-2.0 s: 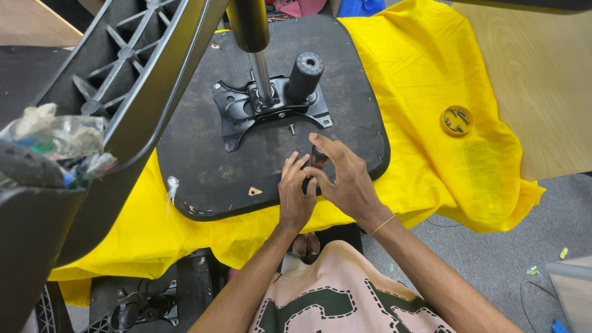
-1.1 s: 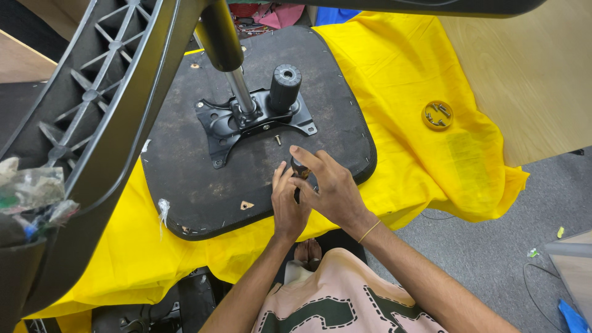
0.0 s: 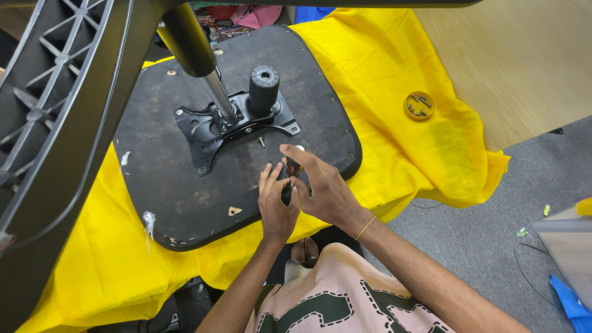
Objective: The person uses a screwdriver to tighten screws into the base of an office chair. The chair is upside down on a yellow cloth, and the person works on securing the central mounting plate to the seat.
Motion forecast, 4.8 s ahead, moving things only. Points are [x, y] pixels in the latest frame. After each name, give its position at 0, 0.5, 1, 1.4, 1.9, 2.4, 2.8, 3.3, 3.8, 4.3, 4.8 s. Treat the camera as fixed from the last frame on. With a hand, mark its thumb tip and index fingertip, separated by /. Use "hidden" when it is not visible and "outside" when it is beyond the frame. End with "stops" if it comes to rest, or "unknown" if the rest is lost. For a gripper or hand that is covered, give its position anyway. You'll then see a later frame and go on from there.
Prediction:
black and orange screwdriver: [293, 166] [292, 169] [282, 174] [294, 172] [292, 175] [298, 170] [288, 172] [298, 158] [293, 165] [292, 167] [295, 163]
right hand: [294, 182]/[287, 147] [291, 183]/[284, 151] [285, 186]/[274, 158] [291, 185]/[290, 156] [291, 186]/[285, 150] [293, 184]/[289, 148] [292, 185]/[279, 155] [293, 176]/[291, 138] [289, 178]/[286, 143] [285, 175]/[285, 144] [287, 173]/[291, 140]

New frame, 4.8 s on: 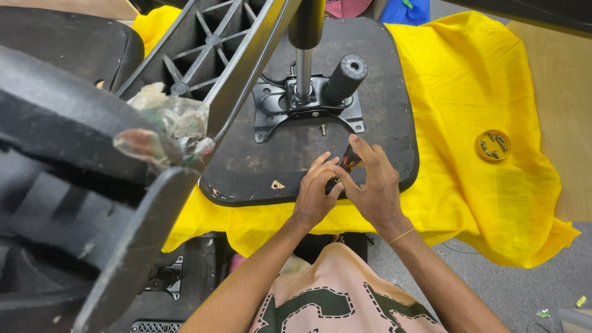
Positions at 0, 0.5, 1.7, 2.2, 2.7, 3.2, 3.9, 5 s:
left hand: [338, 184]/[339, 177] [338, 186]/[339, 177] [339, 186]/[337, 179] [339, 186]/[334, 182] [335, 187]/[334, 179] [334, 187]/[334, 179] [336, 183]/[335, 177] [296, 168]/[247, 139]

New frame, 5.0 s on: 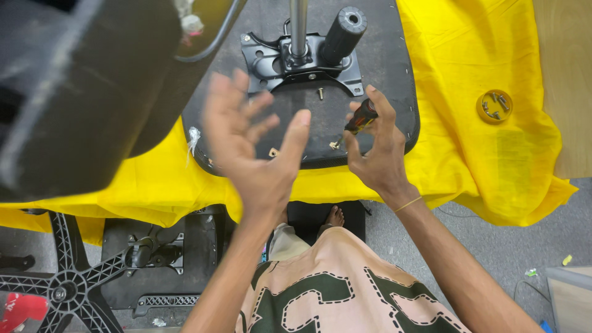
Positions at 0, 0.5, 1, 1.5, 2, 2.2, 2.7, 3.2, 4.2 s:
black and orange screwdriver: [361, 117] [343, 129] [355, 125] [360, 124] [359, 121] [358, 125] [365, 120] [328, 129] [286, 130]
silver bolt: [321, 93] [321, 93] [321, 93] [321, 93] [305, 113] [298, 121] [281, 143] [283, 150] [282, 153]
black five-legged chair base: [157, 56] [16, 63] hidden hidden hidden hidden hidden hidden hidden
left hand: [300, 125]/[247, 94] [94, 39]/[3, 26] unknown
right hand: [343, 134]/[369, 92] [336, 138]/[348, 103] [339, 131]/[366, 102] [337, 132]/[371, 99] [344, 134]/[372, 98] [347, 134]/[368, 102] [346, 122]/[375, 100] [309, 135]/[344, 109] [275, 142]/[290, 107]

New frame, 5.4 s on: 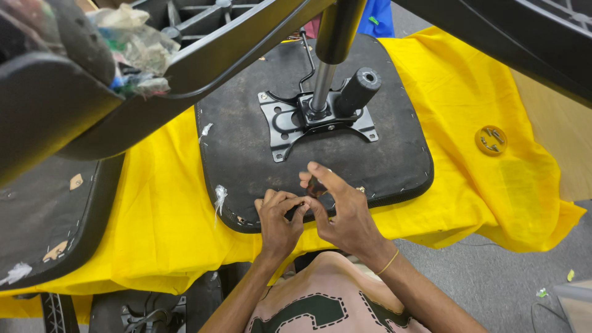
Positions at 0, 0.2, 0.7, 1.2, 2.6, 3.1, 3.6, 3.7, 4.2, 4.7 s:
right hand: [308, 200]/[314, 165] [301, 200]/[308, 162] [298, 203]/[300, 170] [302, 199]/[314, 164] [308, 198]/[316, 167] [308, 198]/[315, 167] [309, 197]/[322, 163] stops

